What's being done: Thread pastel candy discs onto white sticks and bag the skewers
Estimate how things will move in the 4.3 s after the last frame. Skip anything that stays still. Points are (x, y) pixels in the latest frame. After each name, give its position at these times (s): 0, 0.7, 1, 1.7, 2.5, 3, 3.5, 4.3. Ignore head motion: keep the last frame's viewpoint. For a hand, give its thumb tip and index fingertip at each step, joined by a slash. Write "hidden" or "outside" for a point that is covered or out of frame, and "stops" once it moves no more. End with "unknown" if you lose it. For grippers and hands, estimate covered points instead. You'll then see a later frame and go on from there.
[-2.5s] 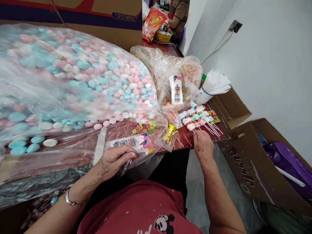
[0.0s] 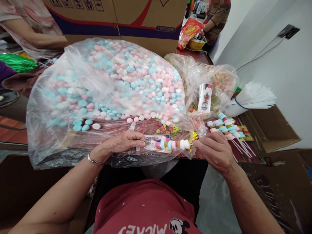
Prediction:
pastel candy skewer: (172, 145) (167, 147) (167, 147) (163, 147) (162, 148) (162, 144) (161, 149) (161, 152)
clear printed candy wrapper: (154, 143) (153, 143) (153, 144) (152, 143) (152, 144) (153, 143) (148, 152) (149, 154)
left hand: (146, 144)/(141, 150) (145, 147)/(140, 151) (143, 149)/(136, 152) (143, 147)/(138, 149) (142, 149)/(135, 154) (146, 146)/(142, 150) (151, 161)/(154, 156) (159, 158)/(168, 147)
right hand: (197, 146)/(189, 143) (188, 145)/(183, 145) (189, 144)/(185, 145) (185, 148)/(182, 150) (183, 147)/(180, 147) (183, 145)/(181, 149) (182, 147)/(179, 149) (173, 152)/(177, 160)

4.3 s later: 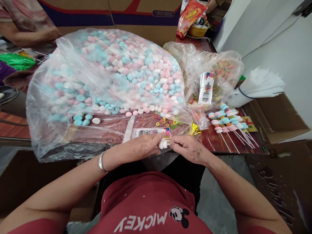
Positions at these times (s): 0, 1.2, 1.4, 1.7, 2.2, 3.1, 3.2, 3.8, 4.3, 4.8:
pastel candy skewer: (161, 144) (149, 127) (151, 124) (149, 126) (148, 130) (151, 124) (152, 123) (145, 129) (145, 129) (148, 129)
clear printed candy wrapper: (149, 146) (142, 104) (139, 106) (138, 111) (139, 113) (142, 109) (144, 109) (136, 118) stops
left hand: (159, 149)/(168, 139) (158, 112)/(154, 119) (161, 117)/(158, 117) (136, 101)/(143, 101) (147, 103)/(147, 106) (157, 114)/(154, 118) (148, 110)/(148, 112) (138, 101)/(136, 108) (138, 103)/(135, 112) (140, 102)/(139, 111)
right hand: (173, 144)/(177, 151) (153, 144)/(151, 150) (157, 141)/(155, 147) (159, 144)/(156, 151) (155, 146)/(151, 145) (159, 141)/(154, 142) (159, 141)/(156, 140) (155, 146)/(150, 152) (156, 145)/(151, 150) (162, 142)/(157, 141)

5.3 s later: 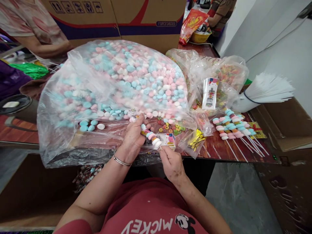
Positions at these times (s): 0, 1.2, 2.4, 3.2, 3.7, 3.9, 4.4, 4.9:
pastel candy skewer: (150, 135) (151, 135) (147, 138) (153, 133) (148, 138) (150, 133) (148, 136) (143, 133)
clear printed candy wrapper: (140, 125) (139, 123) (136, 120) (147, 120) (139, 124) (144, 121) (141, 123) (135, 124)
left hand: (144, 111)/(143, 119) (146, 112)/(145, 118) (143, 113)/(143, 114) (158, 130)/(159, 128) (146, 111)/(144, 117) (160, 123)/(154, 129) (149, 112)/(145, 116) (138, 108)/(135, 116)
right hand: (161, 150)/(157, 156) (162, 149)/(159, 155) (156, 154)/(153, 161) (158, 149)/(157, 155) (156, 151)/(154, 152) (157, 149)/(154, 149) (157, 151)/(154, 159) (159, 150)/(156, 148)

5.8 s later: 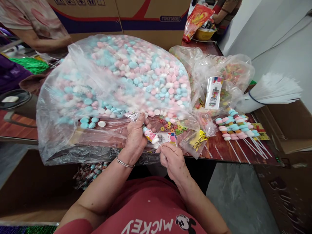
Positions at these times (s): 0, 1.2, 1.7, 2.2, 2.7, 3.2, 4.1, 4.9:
pastel candy skewer: (148, 133) (143, 125) (144, 126) (150, 140) (140, 153) (139, 152) (162, 141) (175, 152)
clear printed candy wrapper: (140, 125) (143, 125) (145, 127) (148, 140) (139, 153) (138, 152) (162, 141) (175, 152)
left hand: (148, 111)/(145, 119) (151, 115)/(148, 122) (157, 120)/(152, 127) (124, 108)/(127, 109) (161, 144)/(157, 152) (161, 144)/(155, 150) (168, 133)/(166, 135) (182, 143)/(180, 146)
right hand: (161, 146)/(157, 153) (157, 147)/(155, 152) (162, 142)/(160, 138) (164, 144)/(160, 145) (161, 142)/(157, 141) (159, 143)/(156, 138) (206, 137)/(201, 133) (210, 134)/(206, 138)

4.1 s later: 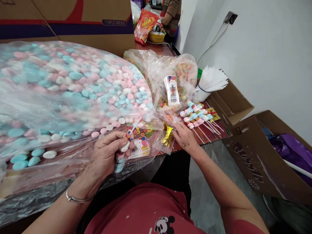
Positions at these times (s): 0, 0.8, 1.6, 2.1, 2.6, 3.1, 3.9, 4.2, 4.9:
pastel candy skewer: (124, 150) (139, 156) (130, 153) (126, 151) (121, 149) (134, 151) (124, 168) (118, 155) (101, 124)
clear printed candy wrapper: (124, 150) (139, 156) (130, 153) (126, 151) (121, 149) (134, 151) (123, 168) (117, 155) (101, 124)
gold twist tie: hidden (166, 125) (139, 136) (139, 138) (134, 136) (144, 137) hidden hidden (110, 145)
gold twist tie: hidden hidden hidden (161, 141) (179, 114) hidden hidden hidden hidden
left hand: (129, 140)/(128, 143) (144, 145)/(143, 149) (141, 140)/(140, 142) (136, 136)/(132, 137) (129, 134)/(124, 134) (141, 135)/(138, 137) (144, 167)/(142, 168) (141, 153)/(144, 154) (57, 126)/(106, 129)
right hand: (173, 130)/(169, 127) (171, 128)/(168, 132) (147, 134)/(139, 129) (151, 137)/(149, 141) (187, 121)/(183, 125) (154, 137)/(149, 134) (140, 162)/(143, 161) (144, 149)/(143, 147) (118, 138)/(115, 145)

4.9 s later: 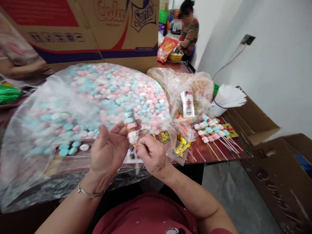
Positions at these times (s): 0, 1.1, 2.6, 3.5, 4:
right hand: (142, 141)/(139, 147) (152, 193)/(156, 198) (172, 217)/(178, 216) (176, 218)/(176, 222) outside

